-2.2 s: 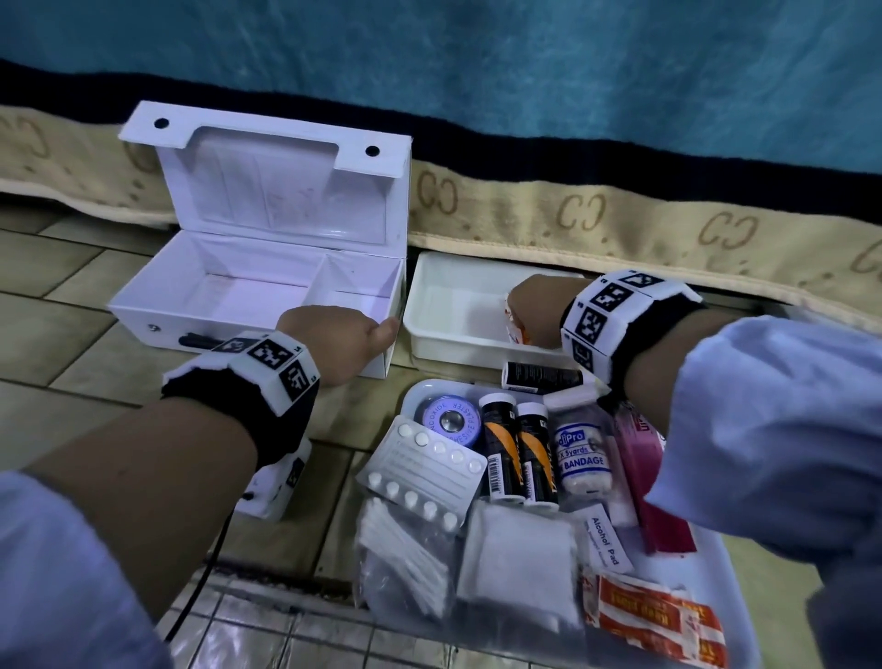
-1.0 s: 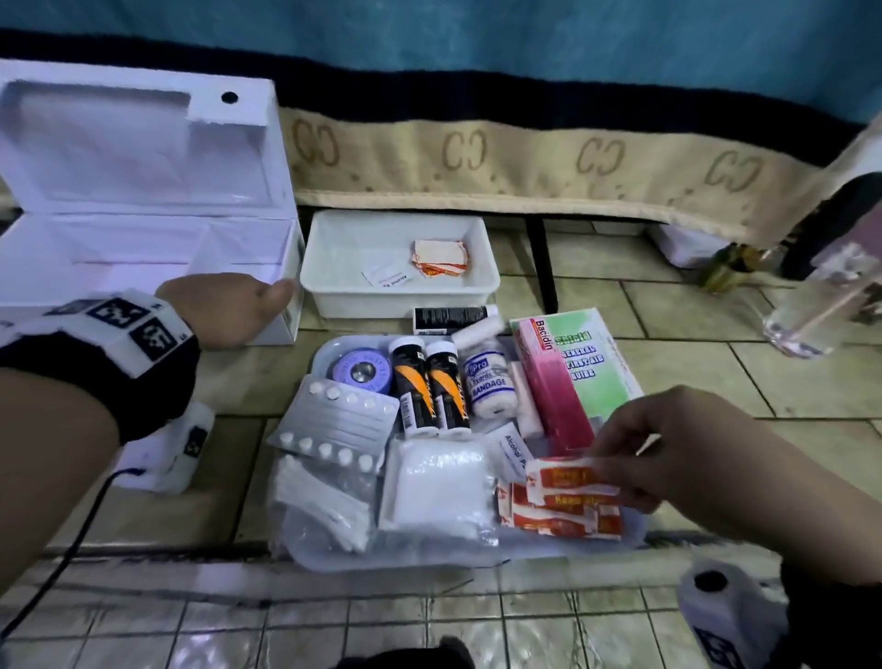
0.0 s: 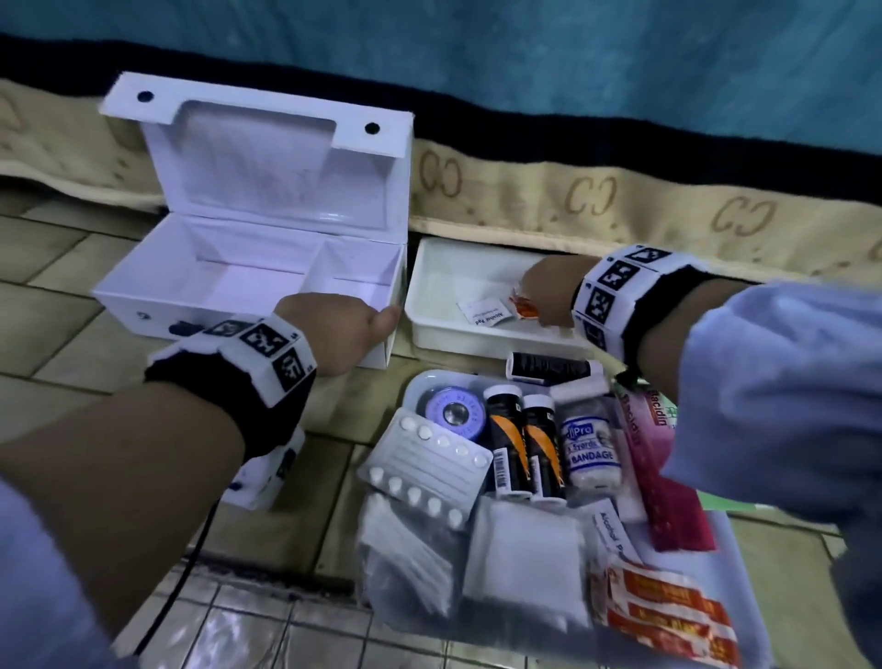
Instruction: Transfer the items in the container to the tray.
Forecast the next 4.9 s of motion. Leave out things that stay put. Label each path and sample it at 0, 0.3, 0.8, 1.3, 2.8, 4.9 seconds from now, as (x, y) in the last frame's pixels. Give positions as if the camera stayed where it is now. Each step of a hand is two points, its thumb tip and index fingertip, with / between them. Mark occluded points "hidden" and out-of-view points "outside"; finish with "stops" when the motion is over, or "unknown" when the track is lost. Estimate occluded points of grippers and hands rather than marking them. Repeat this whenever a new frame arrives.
orange plaster strip: (524, 303) (527, 295) (560, 263) (699, 533) (660, 586) hidden
orange plaster strip: hidden hidden hidden hidden (529, 312) (643, 563)
left hand: (388, 308)/(367, 335) (382, 312)/(357, 327) (395, 307)/(366, 342) (402, 306)/(358, 337) (391, 309)/(369, 337) (397, 307)/(351, 342)
right hand: (538, 307)/(536, 301) (537, 318)/(559, 300) (583, 252)/(578, 259) (708, 523)/(708, 519) (557, 305)/(570, 298) (691, 568)/(694, 563)

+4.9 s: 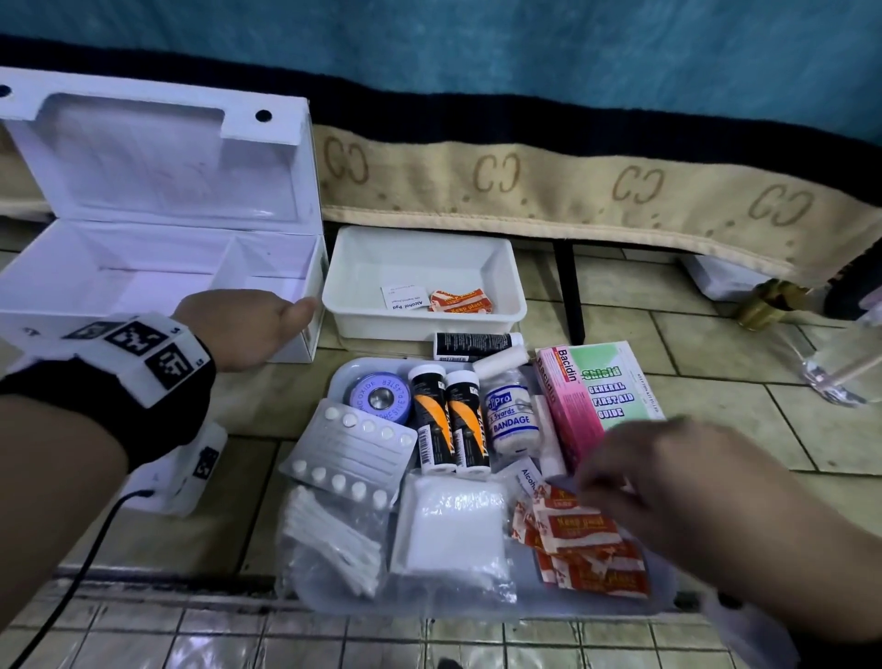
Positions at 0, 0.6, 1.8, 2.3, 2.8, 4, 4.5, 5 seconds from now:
orange plaster strip: (462, 299) (462, 299) (576, 522) (573, 519) (573, 519) hidden hidden hidden
orange plaster strip: hidden hidden (465, 308) (465, 308) (445, 299) (572, 524) (591, 523) (591, 523)
left hand: (312, 298)/(273, 339) (305, 298)/(285, 335) (333, 291)/(274, 337) (332, 293)/(271, 335) (305, 294)/(276, 325) (309, 297)/(274, 329) (310, 298)/(280, 332) (302, 298)/(284, 329)
right hand: (589, 510)/(594, 506) (476, 285)/(474, 287) (582, 533)/(582, 508) (551, 305)/(562, 293) (447, 301)/(454, 296) (588, 544)/(595, 503) (486, 275)/(475, 265) (475, 295)/(467, 300)

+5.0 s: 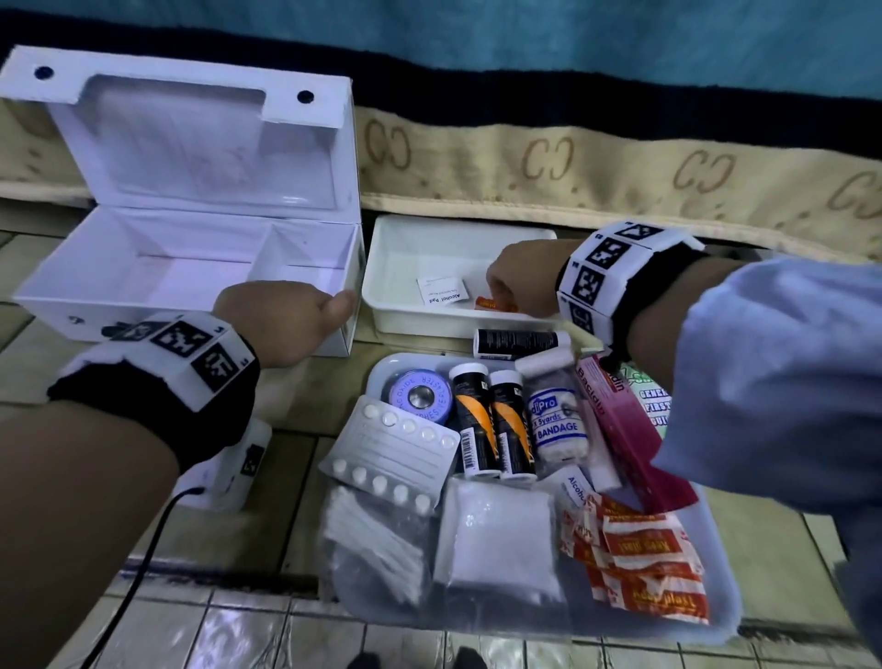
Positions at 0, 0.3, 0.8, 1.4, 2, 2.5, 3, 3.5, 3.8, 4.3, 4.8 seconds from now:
orange plaster strip: (493, 303) (499, 302) (499, 299) (650, 435) (626, 562) stops
white alcohol pad packet: (442, 290) (442, 290) (442, 290) (442, 290) (442, 290) (445, 295) (455, 293) (519, 411) (576, 518) (595, 508) (595, 508)
left hand: (341, 290)/(324, 322) (349, 296)/(318, 331) (344, 292)/(320, 323) (357, 289)/(317, 323) (348, 292)/(320, 322) (349, 295)/(318, 331) (347, 291)/(321, 328) (357, 288)/(313, 340) (353, 287)/(318, 333) (468, 326)/(418, 274) (511, 476)/(491, 353)
right hand: (519, 289)/(508, 294) (515, 286)/(497, 288) (508, 294)/(507, 292) (669, 435)/(674, 423) (629, 382)/(672, 385) (463, 289)/(422, 281) (444, 287)/(465, 279) (644, 502)/(636, 503) (631, 550)/(610, 547) (558, 455)/(538, 387) (509, 473)/(484, 376)

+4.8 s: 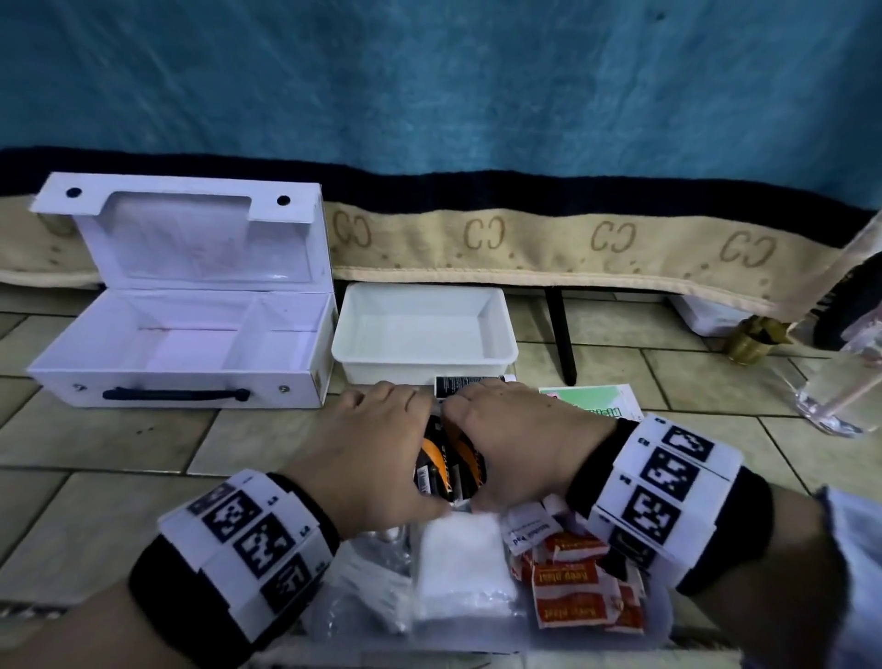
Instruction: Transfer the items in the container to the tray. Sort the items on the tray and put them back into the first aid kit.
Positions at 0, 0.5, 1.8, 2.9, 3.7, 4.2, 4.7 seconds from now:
black and orange tube: (433, 462) (427, 428) (134, 353) (140, 371) (126, 368) hidden hidden
black and orange tube: (466, 462) (485, 420) (158, 314) (172, 363) (167, 363) hidden hidden
left hand: (459, 504)/(442, 397) (469, 470)/(427, 352) (128, 346)/(119, 324) (76, 379)/(122, 373) (54, 379)/(118, 359) (110, 366)/(153, 282) (318, 364)/(342, 325)
right hand: (458, 502)/(436, 418) (487, 456)/(468, 387) (93, 299)/(148, 309) (156, 344)/(170, 336) (159, 348)/(168, 337) (152, 305)/(143, 297) (536, 450)/(532, 435)

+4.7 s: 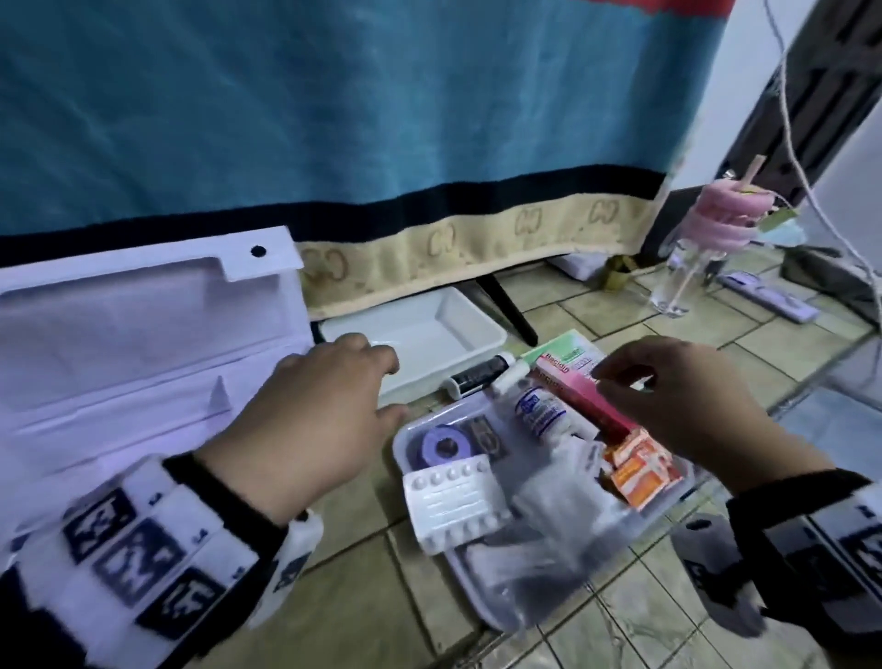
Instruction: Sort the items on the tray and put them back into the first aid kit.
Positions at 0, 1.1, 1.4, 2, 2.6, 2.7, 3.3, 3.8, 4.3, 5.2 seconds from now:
black bottle with white cap: (478, 375) hidden hidden (500, 365) (501, 343) (485, 333) outside (110, 506) (119, 509) (114, 513)
pink Bacidin box: (586, 396) (575, 378) (575, 376) (573, 380) (580, 365) (588, 357) (213, 351) (98, 455) (107, 461) (117, 466)
left hand: (417, 391)/(405, 352) (483, 364)/(500, 370) (488, 355)/(508, 362) (478, 375)/(483, 364) (482, 363)/(503, 354) (484, 356)/(472, 342) outside (32, 520)/(56, 476) (54, 512)/(56, 466) (94, 522)/(84, 459)
right hand: (602, 385)/(592, 376) (583, 394)/(575, 368) (580, 390)/(571, 364) (585, 394)/(573, 370) (578, 375)/(568, 344) (582, 361)/(572, 328) (252, 351)/(209, 317) (149, 455)/(78, 441) (123, 447)/(116, 440) (154, 447)/(104, 448)

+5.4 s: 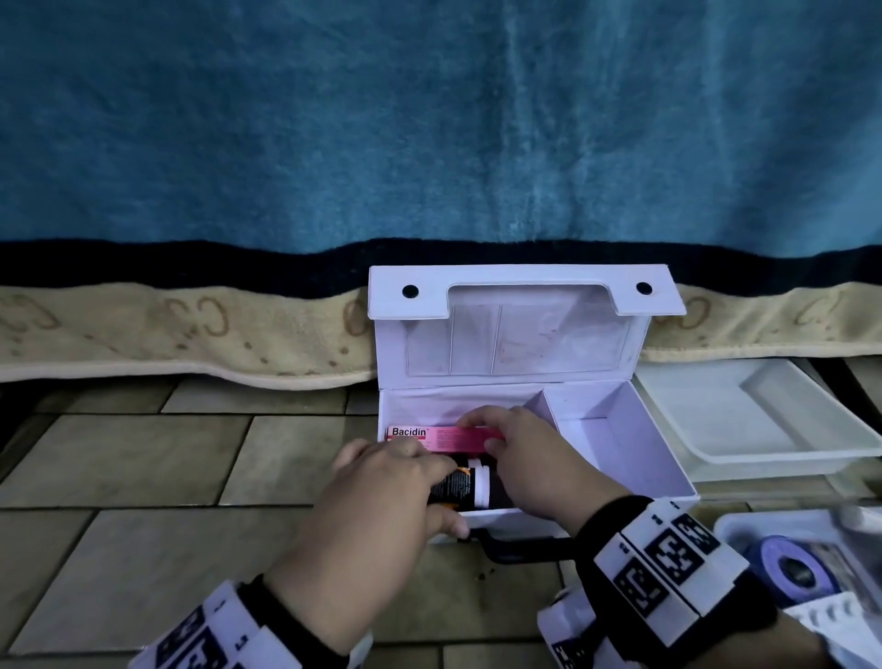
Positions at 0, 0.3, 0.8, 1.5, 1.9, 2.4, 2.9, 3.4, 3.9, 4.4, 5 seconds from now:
black bottle with white cap: (458, 486) (457, 485) (419, 479) (419, 479) (419, 479) (419, 479) (431, 479) (443, 479) (446, 476) (449, 473) (453, 472)
pink Bacidin box: (449, 439) (448, 438) (492, 440) stops
blue tape roll: (794, 571) (794, 571) (794, 571) (795, 569) (800, 551) (730, 448) (535, 468) (527, 490) hidden hidden hidden
small clear safety pin box: (841, 568) (841, 568) (841, 568) (845, 572) (826, 531) (798, 468) (619, 412) (541, 442) (506, 474) stops
left hand: (495, 515)/(474, 443) (487, 544)/(465, 488) (725, 542)/(668, 514) (759, 567)/(808, 545) (794, 573)/(800, 530) (754, 500)/(726, 428) (556, 488)/(522, 439) (471, 500)/(458, 466) (456, 469)/(435, 447) (464, 479)/(443, 429) (484, 493)/(462, 411)
right hand: (489, 438)/(451, 424) (491, 435)/(453, 412) (842, 410)/(809, 399) outside/(835, 538) (865, 571)/(791, 520) (839, 514)/(782, 463) (624, 436)/(597, 390) (537, 482)/(522, 421) (514, 491)/(517, 460) (514, 477)/(501, 454) (508, 485)/(499, 455)

